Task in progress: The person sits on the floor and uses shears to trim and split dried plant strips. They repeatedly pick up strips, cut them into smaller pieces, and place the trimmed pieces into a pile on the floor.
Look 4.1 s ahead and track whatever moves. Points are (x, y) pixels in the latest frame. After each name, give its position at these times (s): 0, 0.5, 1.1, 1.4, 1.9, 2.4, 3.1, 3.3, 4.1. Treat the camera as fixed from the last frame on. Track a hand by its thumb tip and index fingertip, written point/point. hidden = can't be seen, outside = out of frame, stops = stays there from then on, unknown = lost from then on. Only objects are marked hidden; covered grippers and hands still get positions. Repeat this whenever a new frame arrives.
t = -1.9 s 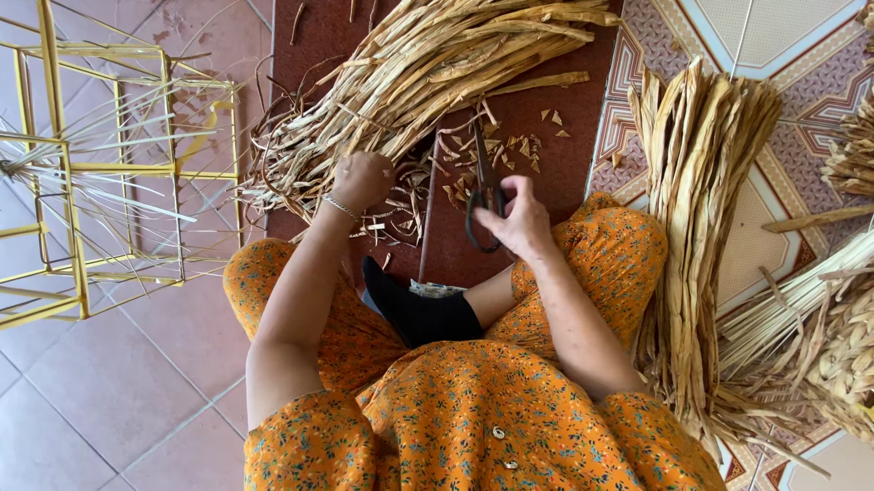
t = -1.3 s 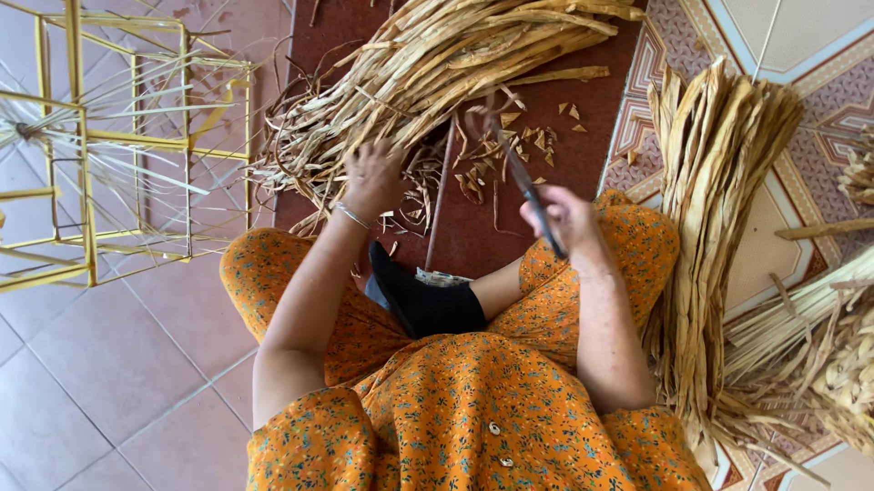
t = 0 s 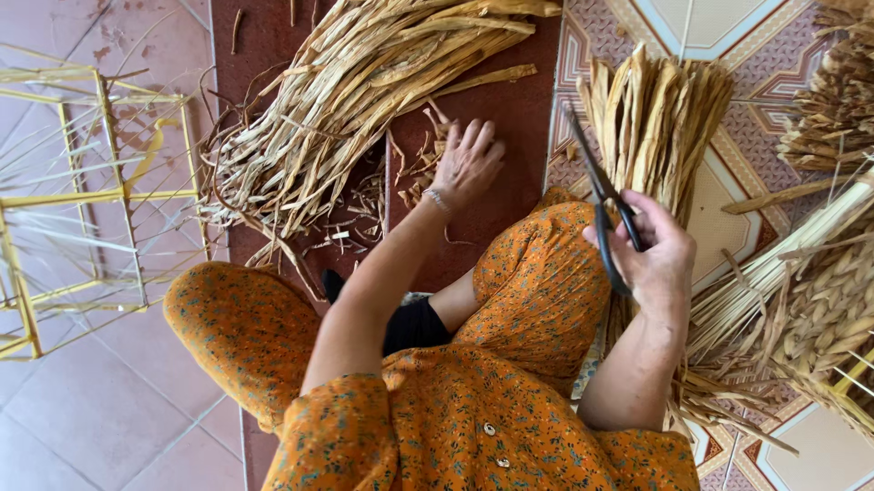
black-handled metal shears: (604, 198) (610, 133) (657, 148) (622, 144) (524, 106) (508, 100) (519, 100) (533, 99) (549, 117)
large bundle of dried plant strips: (348, 93) (348, 93) (348, 93) (348, 93) (348, 93) (348, 93) (378, 29) (364, 23) (382, 103)
pile of small plant clippings: (429, 157) (379, 208) (370, 209) (359, 217) (357, 212) (357, 212) (357, 212) (357, 212) hidden
left hand: (496, 172)/(497, 145) (449, 195)/(451, 184) (500, 210)/(522, 191) (400, 242)/(409, 228) (462, 189)/(473, 165) (372, 134)/(353, 94) (378, 76)/(348, 31) (348, 49)/(330, 27) (394, 149)/(389, 144)
right hand: (590, 230)/(622, 194) (603, 147)/(601, 132) (622, 166)/(639, 154) (597, 157)/(618, 146) (522, 119)/(513, 108) (514, 108)/(496, 109) (520, 108)/(503, 109) (533, 108)/(520, 109) (555, 136)/(532, 120)

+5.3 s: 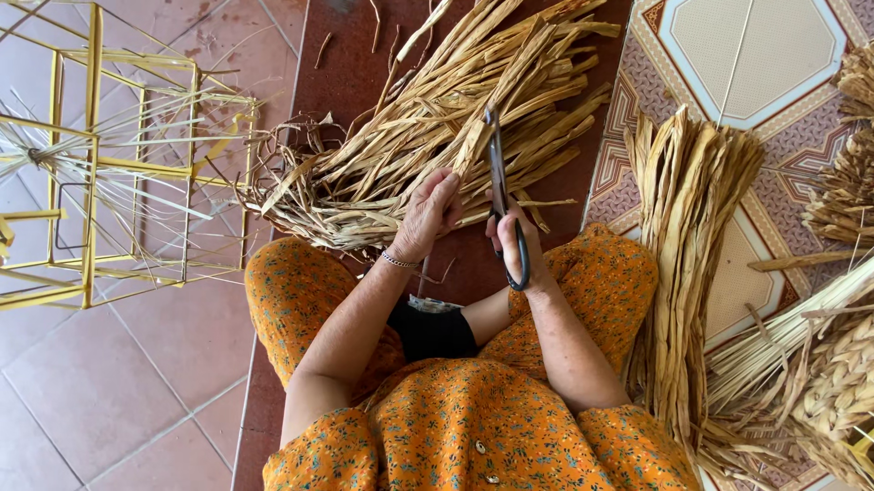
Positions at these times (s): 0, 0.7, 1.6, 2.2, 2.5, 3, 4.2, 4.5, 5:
black-handled metal shears: (503, 199) (499, 205) (583, 175) (511, 201) (508, 202) (624, 180) (486, 211) (491, 203) (491, 204)
small bunch of dried plant strips: (457, 164) (460, 172) (486, 162) (459, 172) (462, 175) (458, 152) (450, 181) (433, 179) (436, 181)
left hand: (452, 176)/(463, 180) (454, 185)/(464, 193) (498, 182)/(495, 174) (469, 186)/(466, 186) (472, 189)/(470, 190) (470, 167)/(469, 163) (469, 178)/(470, 182) (448, 171)/(450, 169) (451, 174)/(453, 171)
right hand: (508, 215)/(489, 193) (500, 219)/(486, 213) (592, 194)/(563, 174) (518, 209)/(497, 200) (510, 212)/(496, 206) (637, 194)/(593, 177) (461, 233)/(481, 202) (486, 218)/(483, 199) (491, 215)/(482, 198)

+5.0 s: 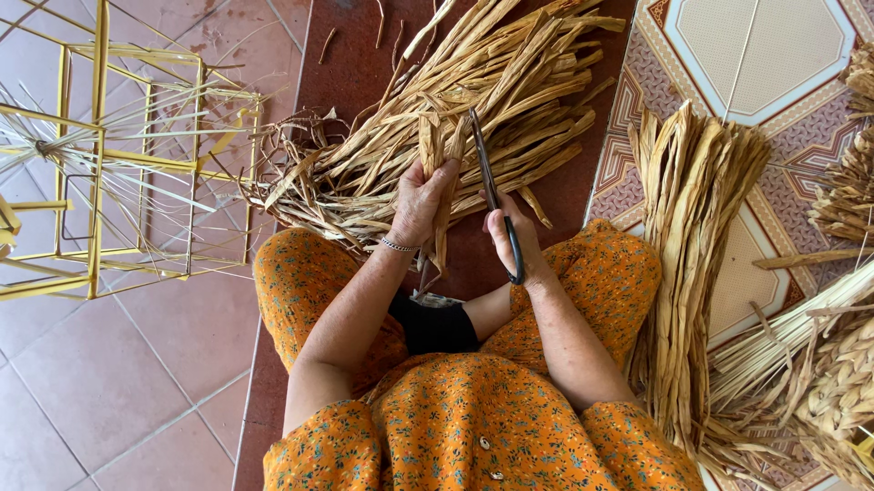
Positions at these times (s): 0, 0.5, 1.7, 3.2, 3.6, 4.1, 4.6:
black-handled metal shears: (494, 196) (494, 198) (559, 170) (495, 200) (507, 189) (475, 204) (542, 178)
small bunch of dried plant strips: (438, 173) (453, 175) (453, 155) (442, 183) (392, 167) (161, 254) (420, 178)
left hand: (454, 166)/(456, 163) (470, 176)/(473, 175) (468, 172)/(459, 181) (461, 173)/(465, 170) (403, 151)/(417, 167) (18, 222)/outside (445, 169)/(455, 158)
right hand: (494, 208)/(485, 191) (496, 209)/(484, 200) (564, 181)/(543, 166) (495, 210)/(484, 206) (503, 198)/(493, 201) (463, 207)/(484, 221) (554, 184)/(526, 188)

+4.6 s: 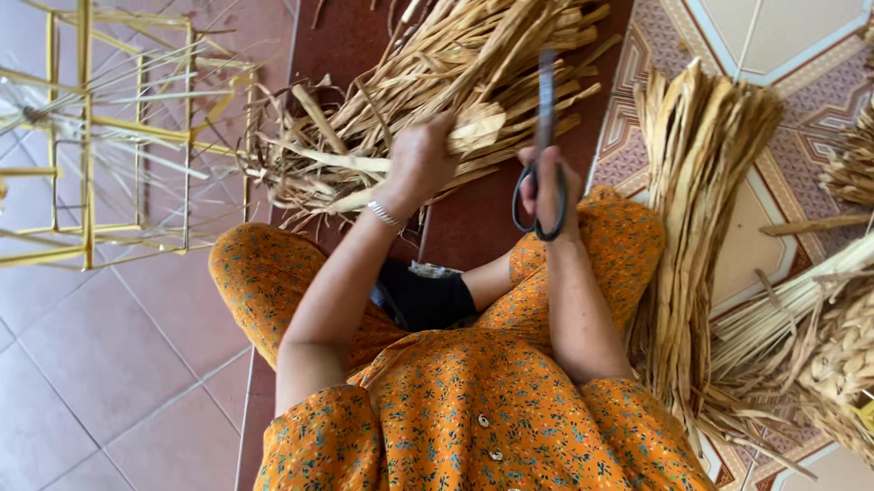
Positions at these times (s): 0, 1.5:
black-handled metal shears: (544, 150) (499, 173)
left hand: (442, 141)/(453, 129) (462, 137)/(463, 130)
right hand: (555, 155)/(527, 161) (498, 179)/(493, 173)

